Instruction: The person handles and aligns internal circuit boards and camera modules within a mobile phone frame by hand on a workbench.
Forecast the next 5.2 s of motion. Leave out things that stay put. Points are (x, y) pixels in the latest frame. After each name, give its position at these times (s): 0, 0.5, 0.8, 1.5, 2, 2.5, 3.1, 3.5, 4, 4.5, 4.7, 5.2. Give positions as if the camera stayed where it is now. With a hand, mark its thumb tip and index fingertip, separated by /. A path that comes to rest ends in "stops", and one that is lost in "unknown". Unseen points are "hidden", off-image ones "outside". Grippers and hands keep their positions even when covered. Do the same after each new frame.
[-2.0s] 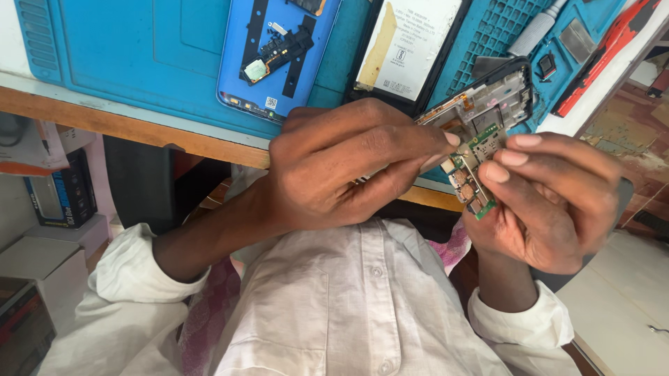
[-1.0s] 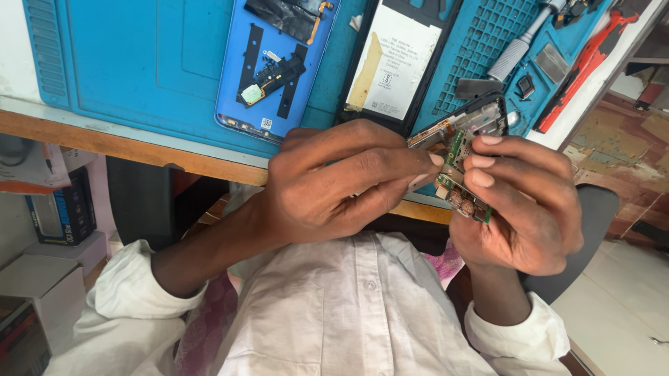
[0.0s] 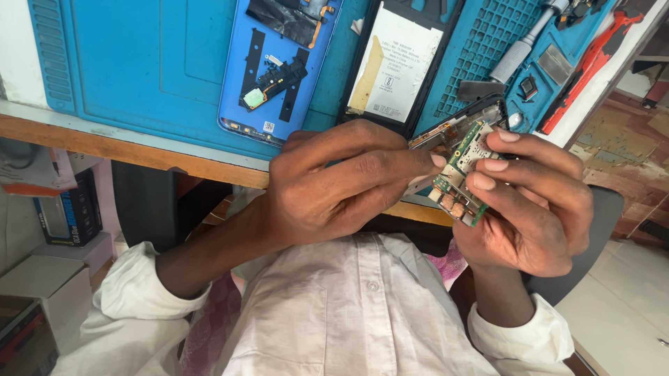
green circuit board with camera modules: (465, 171) (470, 173) (469, 173) (468, 172) (467, 175) (465, 179) (463, 186) stops
left hand: (412, 168)/(431, 157) (408, 169)/(429, 158) (410, 172)/(433, 159) (407, 168)/(428, 157) (407, 169)/(427, 154) (424, 188)/(431, 167) (425, 191)/(429, 175) (424, 189)/(426, 174) (419, 181)/(426, 172) (424, 194)/(426, 175) stops
right hand: (445, 181)/(481, 177) (445, 169)/(468, 171) (443, 168)/(467, 172) (441, 165)/(466, 171) (432, 173)/(458, 168) (428, 177)/(459, 170) (431, 176)/(461, 173) (435, 175)/(458, 178) (431, 175)/(456, 176) (435, 176)/(457, 176) (436, 178)/(459, 178) (437, 186)/(458, 179)

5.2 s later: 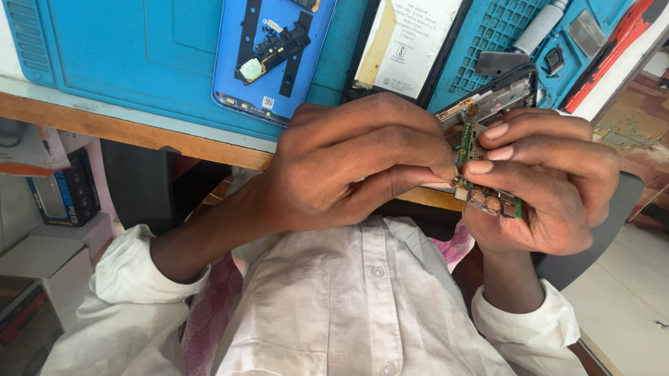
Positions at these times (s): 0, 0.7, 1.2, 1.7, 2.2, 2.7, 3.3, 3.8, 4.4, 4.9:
open phone frame with orange ribbon cable: (452, 128) (450, 128) (452, 129) (453, 131) (455, 128) (444, 139) (436, 148) (427, 151) stops
green circuit board with camera modules: (481, 171) (480, 171) (481, 174) (480, 178) (476, 179) (504, 183) (531, 116) (501, 121) (492, 119) (498, 116)
left hand: (441, 181)/(444, 158) (442, 181)/(442, 158) (442, 186)/(450, 158) (442, 190)/(455, 155) (441, 186)/(457, 153) (451, 177)/(470, 90) (429, 142)/(446, 85) (413, 127)/(431, 89) (411, 126)/(423, 101) (418, 122)/(428, 91)
right hand: (454, 172)/(477, 164) (451, 175)/(477, 165) (447, 171)/(477, 166) (436, 175)/(475, 168) (427, 174)/(472, 170) (488, 200)/(517, 170) (529, 114)/(559, 87) (514, 109)/(531, 96) (498, 129)/(541, 83) (498, 129)/(535, 88)

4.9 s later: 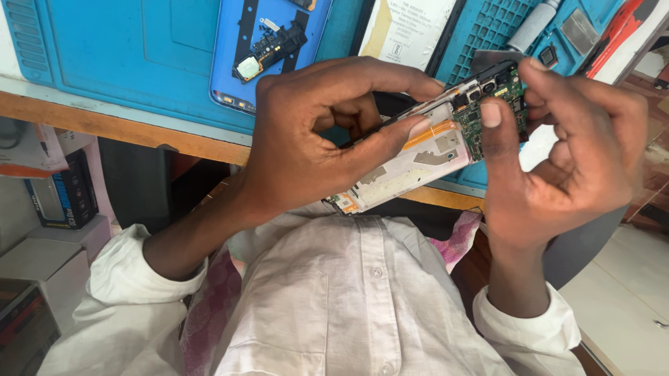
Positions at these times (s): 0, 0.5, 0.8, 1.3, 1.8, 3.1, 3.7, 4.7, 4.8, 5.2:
open phone frame with orange ribbon cable: (424, 146) (423, 144) (419, 144) (480, 131) (461, 142) (453, 141) (469, 99) (429, 113) (427, 110) (429, 92)
green circuit board with camera modules: (490, 115) (484, 108) (478, 104) (560, 85) (533, 102) (517, 99) (545, 26) (502, 46) (498, 44) (503, 6)
left hand: (412, 121)/(420, 91) (407, 117)/(414, 96) (408, 115)/(417, 88) (405, 154)/(428, 109) (395, 159)/(395, 146) (396, 144)/(374, 145) (421, 96)/(416, 91) (426, 47)/(405, 75) (427, 49)/(406, 72) (434, 32)/(397, 62)
right hand: (491, 128)/(525, 87) (482, 104)/(525, 79) (488, 95)/(514, 66) (578, 75)/(583, 54) (550, 93)/(561, 69) (532, 77)/(544, 53) (568, 12)/outside (515, 29)/outside (513, 32)/outside (505, 56)/outside

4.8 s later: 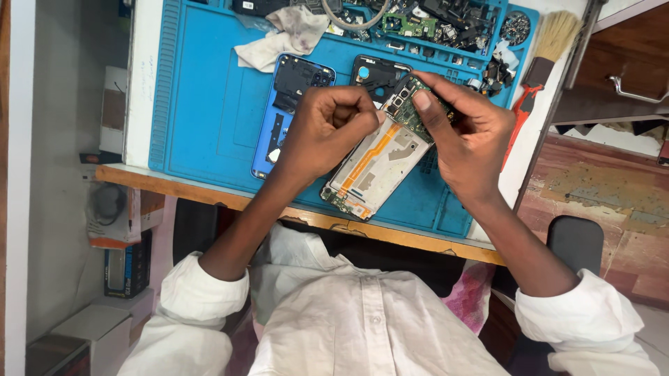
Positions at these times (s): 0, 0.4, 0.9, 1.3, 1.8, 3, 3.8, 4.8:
open phone frame with orange ribbon cable: (387, 149) (384, 137) (392, 140) (393, 143) stops
green circuit board with camera modules: (416, 106) (411, 87) (414, 92) (415, 93) (417, 96) (416, 97) (412, 100) (404, 94)
left hand: (379, 115)/(370, 130) (379, 106)/(362, 124) (389, 117)/(360, 134) (388, 118)/(364, 135) (392, 124)/(368, 139) (391, 131)/(367, 144) (391, 139)/(370, 150) (389, 126)/(366, 122)
right hand: (418, 97)/(419, 73) (415, 108)/(424, 53) (413, 115)/(425, 50) (406, 112)/(424, 49) (405, 115)/(436, 47) (405, 121)/(443, 41) (404, 132)/(447, 46) (407, 117)/(432, 43)

